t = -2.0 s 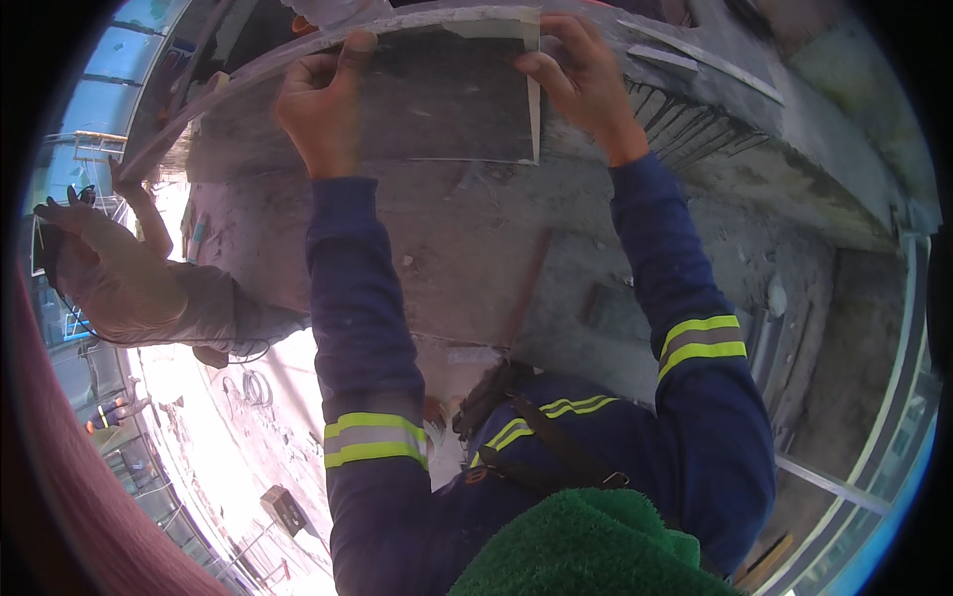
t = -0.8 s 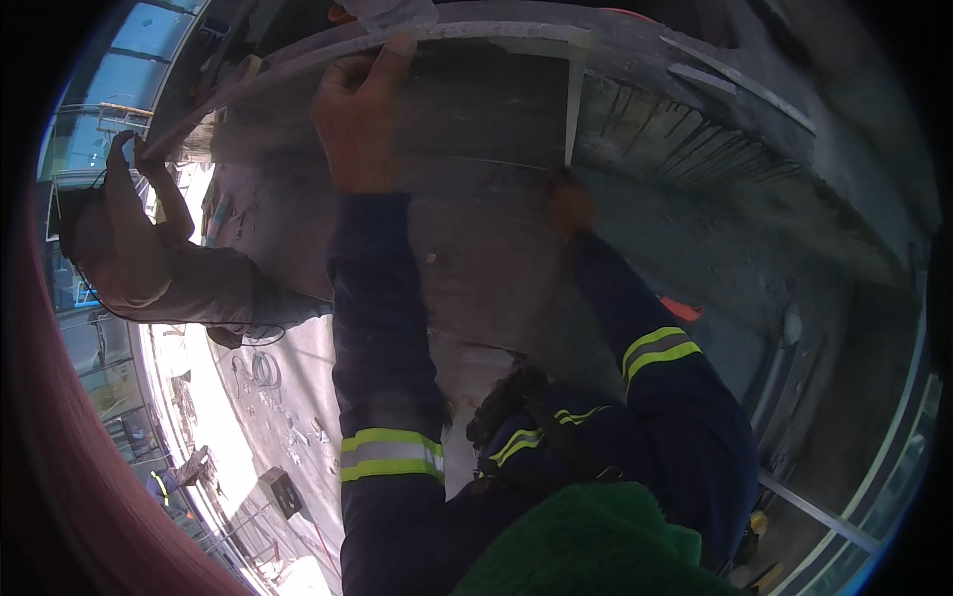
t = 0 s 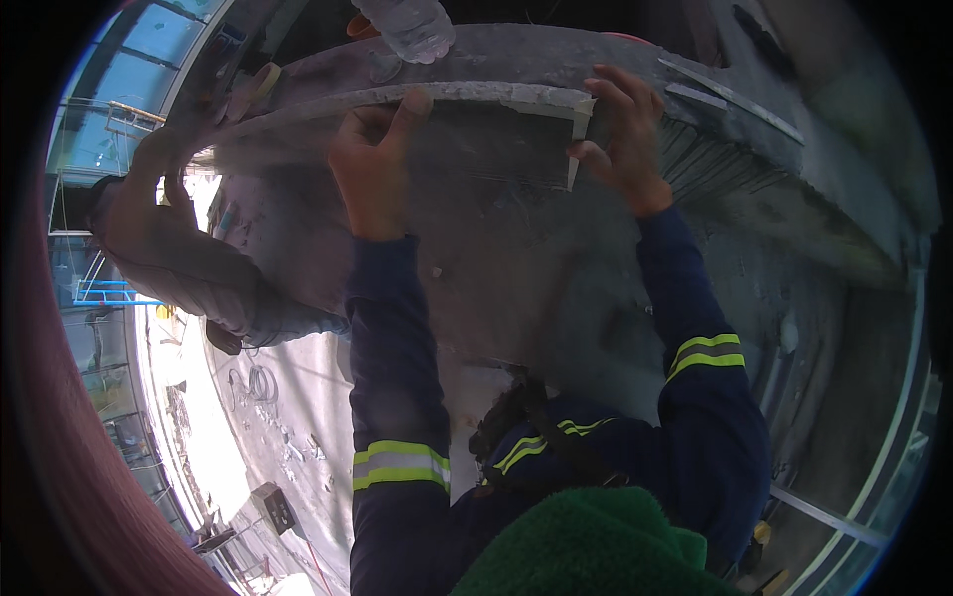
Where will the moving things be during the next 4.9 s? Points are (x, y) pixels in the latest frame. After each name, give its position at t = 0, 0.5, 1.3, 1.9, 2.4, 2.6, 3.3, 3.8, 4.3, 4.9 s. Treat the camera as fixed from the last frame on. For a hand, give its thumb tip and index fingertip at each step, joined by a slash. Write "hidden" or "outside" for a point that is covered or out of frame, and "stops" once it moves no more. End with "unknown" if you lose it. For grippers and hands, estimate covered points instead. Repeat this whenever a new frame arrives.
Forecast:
large dark grey stone slab: (414, 142) (339, 134) (345, 133) (339, 134) (397, 134) (422, 127) (406, 131) (409, 125) (412, 118) (416, 114)
left hand: (424, 93)/(403, 120) (428, 102)/(409, 125) (430, 91)/(413, 113) (430, 87)/(413, 104) (434, 88)/(410, 109) (419, 84)/(406, 103) (403, 87)/(393, 98) (409, 82)/(396, 102) (415, 65)/(400, 88) (422, 56)/(403, 85)
right hand: (561, 145)/(592, 76) (568, 158)/(593, 84) (576, 142)/(600, 87) (573, 139)/(598, 86) (569, 136)/(599, 89) (608, 159)/(617, 144) (573, 188)/(561, 189) (574, 185)/(564, 188) (574, 185)/(563, 189) (560, 190)/(557, 195)

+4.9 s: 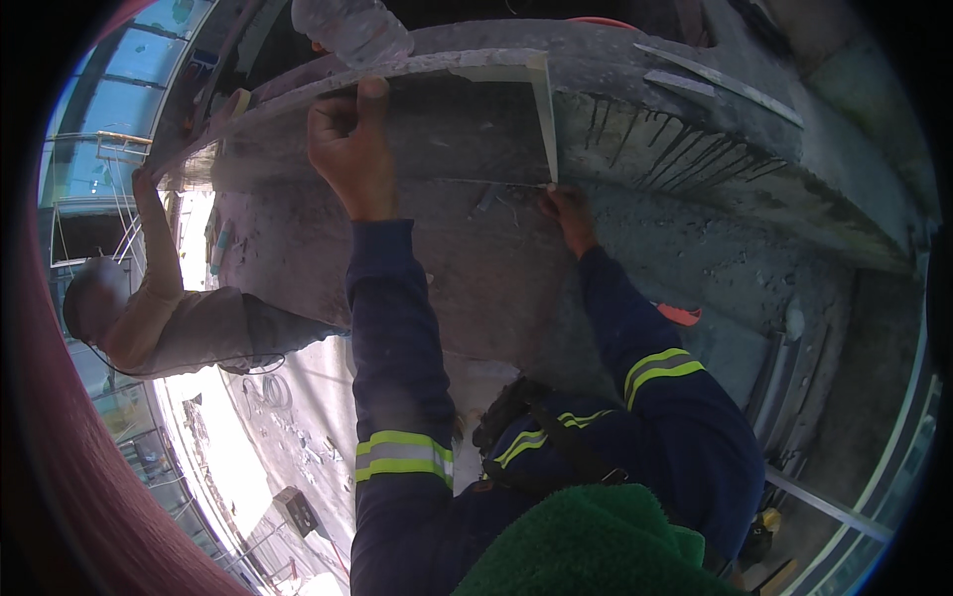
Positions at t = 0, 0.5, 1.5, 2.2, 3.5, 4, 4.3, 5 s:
large dark grey stone slab: (390, 128) (396, 127) (366, 116) (338, 135) (363, 134) (361, 130) (358, 121) (346, 127)
left hand: (378, 78)/(365, 109) (383, 69)/(369, 99) (457, 104)/(360, 101) (467, 107)/(374, 100) (348, 99)/(261, 88) (328, 111)/(252, 98) (301, 106)/(245, 101) (310, 104)/(256, 99)
right hand: (551, 187)/(548, 190) (550, 184)/(548, 189) (542, 189)/(551, 196) (537, 192)/(559, 191) (571, 153)/(616, 50) (503, 158)/(562, 18) (497, 161)/(520, 14) (488, 140)/(511, 17)

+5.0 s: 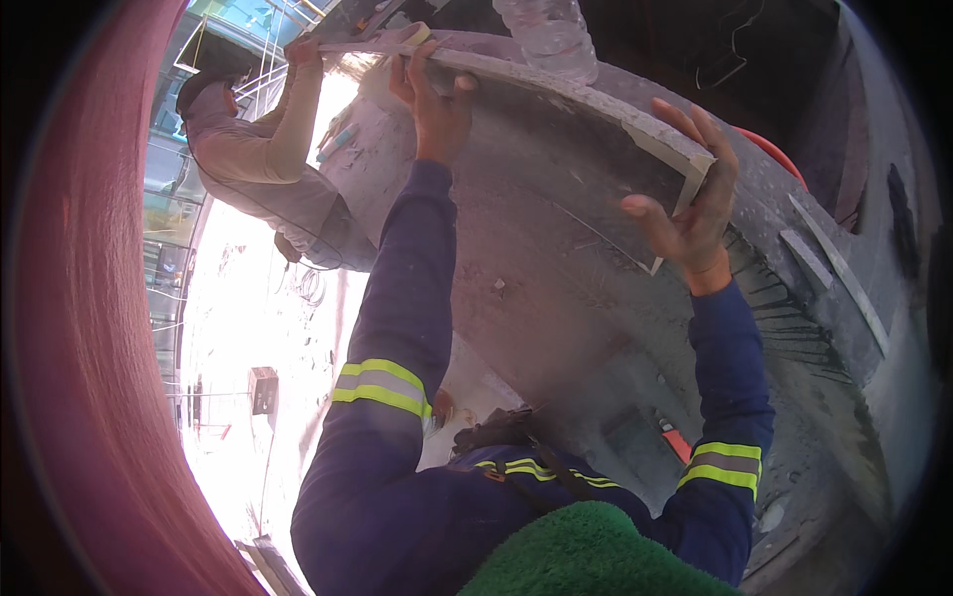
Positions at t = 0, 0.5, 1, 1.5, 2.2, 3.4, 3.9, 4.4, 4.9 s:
large dark grey stone slab: (499, 119) (490, 129) (498, 130) (492, 136) (513, 142) (496, 116) stops
left hand: (478, 76)/(432, 44) (500, 81)/(445, 42) (493, 83)/(442, 47) (504, 84)/(447, 46) (522, 112)/(458, 66) (514, 310)/(490, 259) stops
right hand: (614, 209)/(694, 107) (665, 243)/(771, 138) (630, 185)/(703, 113) (635, 186)/(710, 111) (700, 190)/(718, 161) (729, 186)/(761, 161) (703, 182)/(732, 164) (718, 181)/(747, 157) (722, 182)/(750, 156)

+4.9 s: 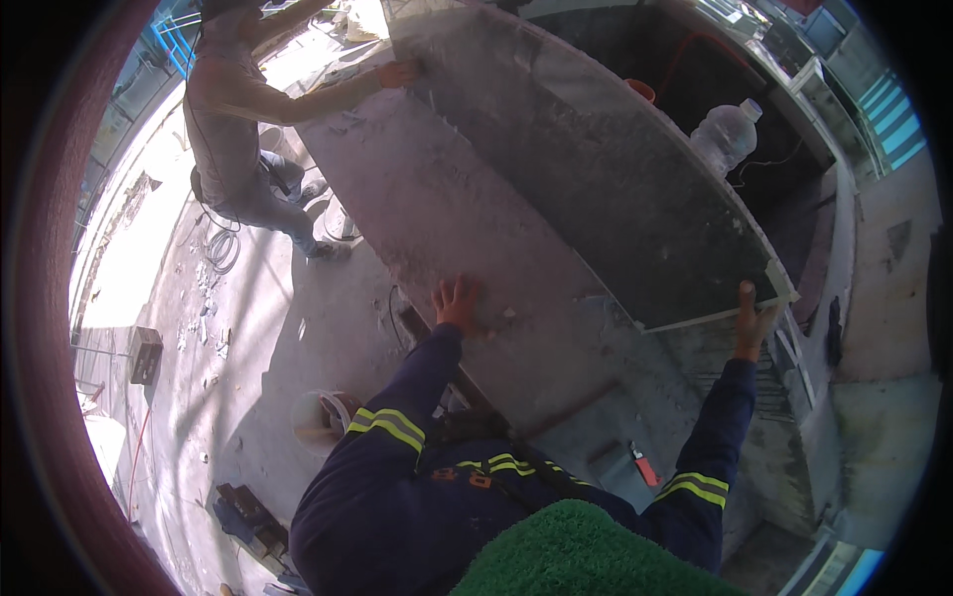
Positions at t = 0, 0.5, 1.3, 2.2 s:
large dark grey stone slab: (573, 152) (595, 179) (647, 195) (641, 191)

